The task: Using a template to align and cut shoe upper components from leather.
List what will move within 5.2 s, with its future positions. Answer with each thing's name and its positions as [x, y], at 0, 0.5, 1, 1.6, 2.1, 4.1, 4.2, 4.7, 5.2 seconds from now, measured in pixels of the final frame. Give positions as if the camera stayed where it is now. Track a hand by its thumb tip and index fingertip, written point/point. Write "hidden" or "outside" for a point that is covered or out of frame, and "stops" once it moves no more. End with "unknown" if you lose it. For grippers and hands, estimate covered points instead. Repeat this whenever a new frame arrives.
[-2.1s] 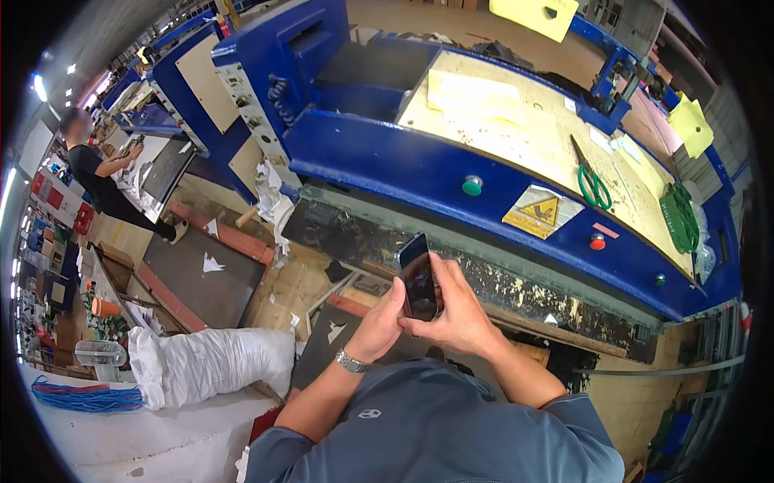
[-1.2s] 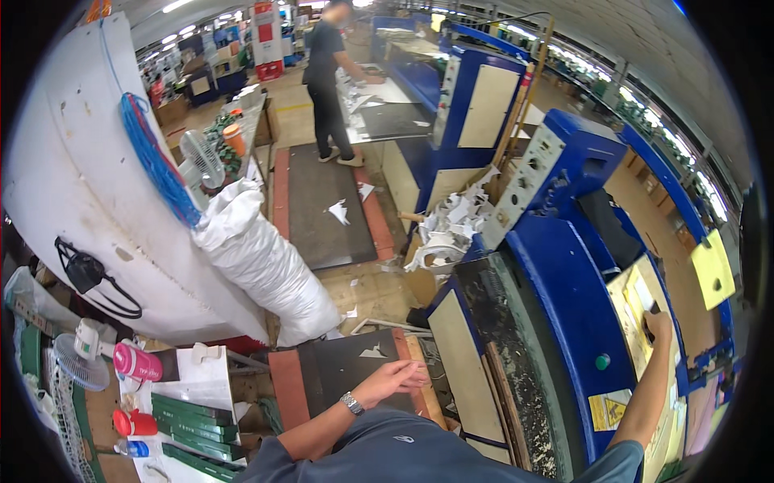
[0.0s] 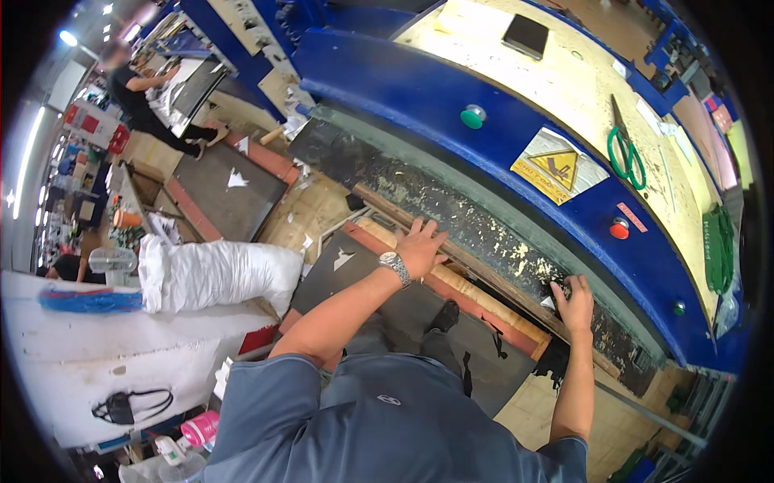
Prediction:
sliding press table with green cutting mat: [490, 229] [496, 239] [475, 248] [476, 320] stops
black leather hide: hidden hidden hidden hidden hidden [483, 200] [480, 208] [460, 209] [494, 213]
left hand: [443, 260]/[445, 236] [432, 274]/[436, 252] [394, 253]/[395, 232] [406, 134]/[391, 110] [445, 140]/[439, 117] [372, 172]/[378, 162] [355, 179]/[361, 170] [342, 212]/[351, 197] [278, 237]/[273, 239]
right hand: [555, 287]/[567, 283] [522, 330]/[534, 319] [553, 347]/[561, 343] [612, 277]/[618, 271] [617, 289]/[623, 284] unknown

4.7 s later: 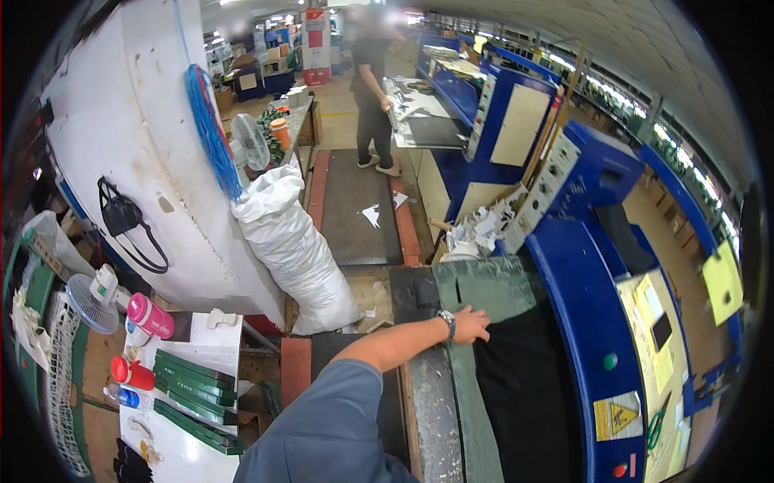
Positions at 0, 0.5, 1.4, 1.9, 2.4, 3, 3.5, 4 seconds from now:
black leather hide: [532, 405] [526, 422] outside outside outside [533, 438] [518, 410] [510, 409]
left hand: [469, 341]/[485, 339] [420, 312]/[413, 307] [495, 480]/[507, 471] outside [456, 424]/[447, 417] [437, 396]/[443, 389] [542, 304]/[541, 291] [547, 292]/[554, 281]
right hand: [574, 476]/[582, 476] outside unknown

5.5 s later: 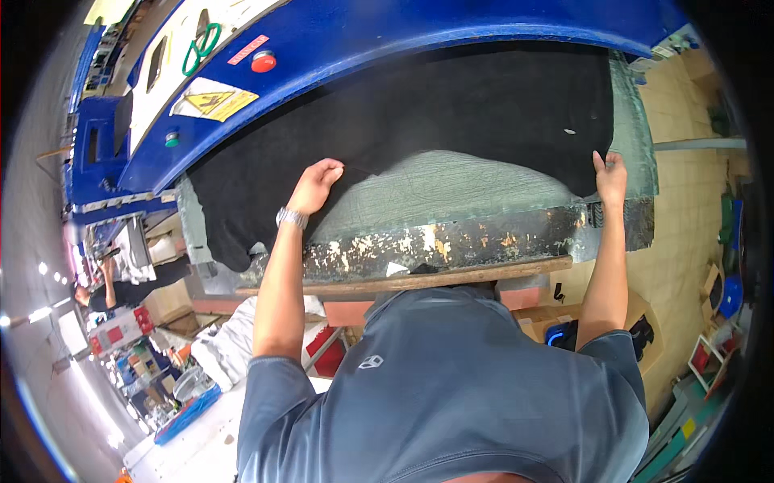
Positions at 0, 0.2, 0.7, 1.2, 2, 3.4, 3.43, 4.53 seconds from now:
black leather hide: [393, 115] [401, 120] [378, 124] [379, 120] [425, 114] [377, 141] [383, 139] [367, 150]
left hand: [343, 173]/[343, 172] [368, 185]/[358, 172] [322, 163]/[318, 167] [326, 176]/[323, 179] [318, 228]/[316, 221] [370, 256]/[364, 248] [371, 252]/[365, 245] [366, 271]/[366, 264]
right hand: [595, 152]/[605, 160] [595, 156]/[607, 157] [594, 146]/[609, 140] [595, 144]/[608, 138] [605, 146]/[612, 149] [604, 81]/[620, 84] [607, 91]/[628, 87] [622, 162]/[637, 137]

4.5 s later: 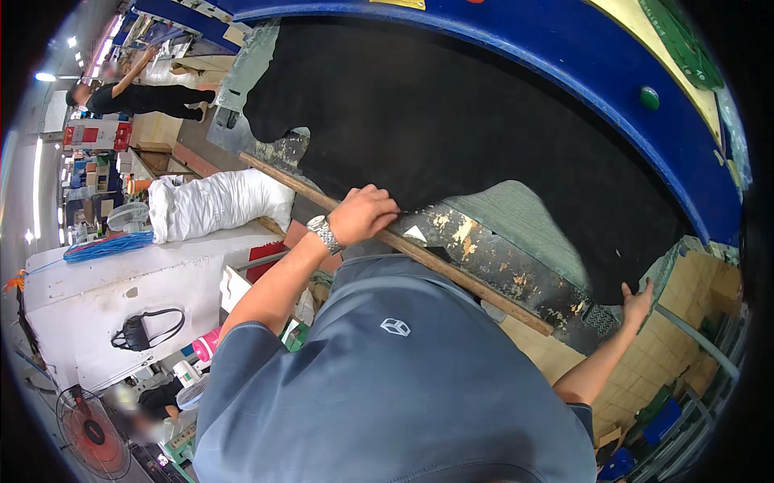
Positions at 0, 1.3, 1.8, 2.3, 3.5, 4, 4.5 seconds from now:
black leather hide: [453, 121] [431, 144] [435, 139] [442, 149] [462, 113] stops
left hand: [388, 219]/[392, 213] [264, 99]/[252, 97] [286, 32]/[272, 36] [287, 18]/[275, 22] [308, 84]/[312, 64] [340, 97]/[351, 79] [365, 159]/[377, 158]
right hand: [629, 282]/[651, 275] [470, 219]/[468, 229] [433, 213]/[458, 223] [417, 223]/[450, 232] [451, 266]/[481, 288] [403, 286]/[385, 280] [447, 354]/[440, 357]

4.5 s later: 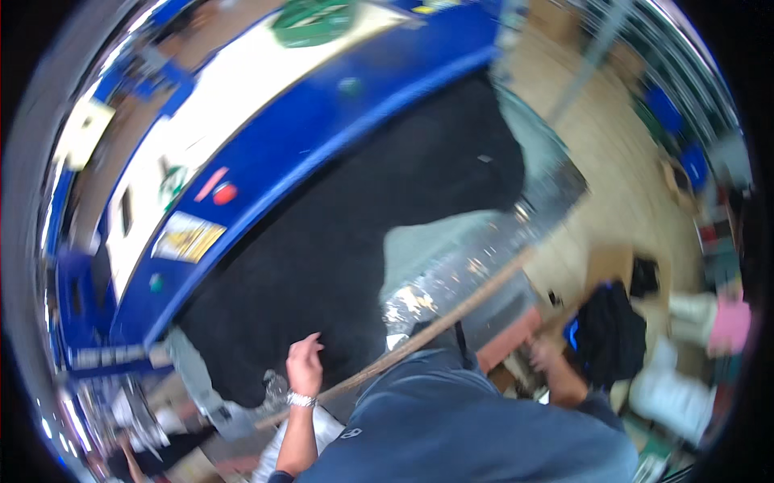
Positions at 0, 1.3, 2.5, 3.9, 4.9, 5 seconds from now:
left hand: [312, 344]/[316, 335] [308, 387]/[307, 380] [512, 404]/[510, 400] [464, 475]/[462, 471] outside outside
right hand: [529, 343]/[529, 351] [414, 211]/[412, 201] outside [356, 431]/[349, 426] [401, 480]/[390, 474] [382, 471]/[368, 463]

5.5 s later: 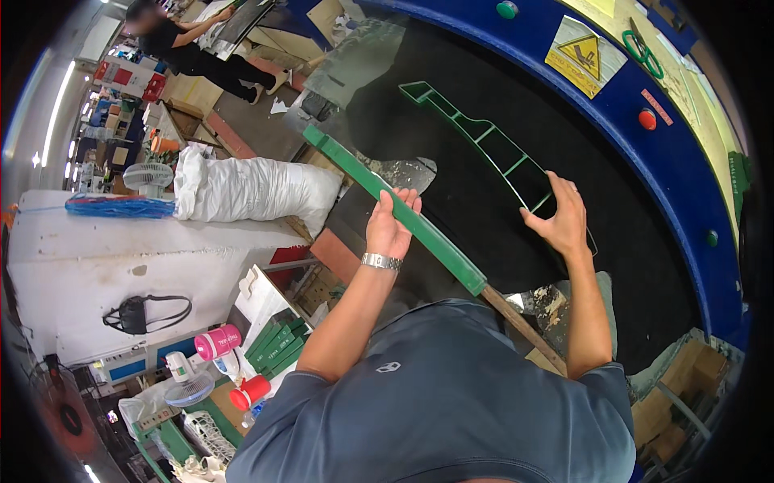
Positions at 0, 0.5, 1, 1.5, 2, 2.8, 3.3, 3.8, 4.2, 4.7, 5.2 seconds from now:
long green metal cutting die: [502, 155] [482, 155] [487, 172] [491, 182] [488, 176] [476, 167] [475, 161] stops
long green metal cutting die: [397, 210] [400, 171] [406, 181] [407, 189] [402, 190] [402, 190] [402, 190] [401, 186] [402, 181] [407, 175] [401, 45]
left hand: [380, 189]/[396, 188] [387, 167]/[404, 170] [385, 173]/[398, 182] [382, 171]/[387, 189] [396, 141]/[396, 123] [386, 131]/[388, 119] [386, 125]/[388, 112] [384, 186]/[397, 171] [388, 183]/[406, 169] [395, 169]/[425, 157] [400, 63]/[401, 48]
right hand: [530, 211]/[550, 172] [519, 209]/[531, 170] [516, 219]/[537, 183] [577, 267]/[584, 268] [567, 243]/[578, 246] [559, 238]/[568, 233] [557, 236]/[567, 231] [446, 239]/[463, 209] [448, 236]/[454, 212] [466, 201]/[474, 184] [404, 148]/[438, 90]

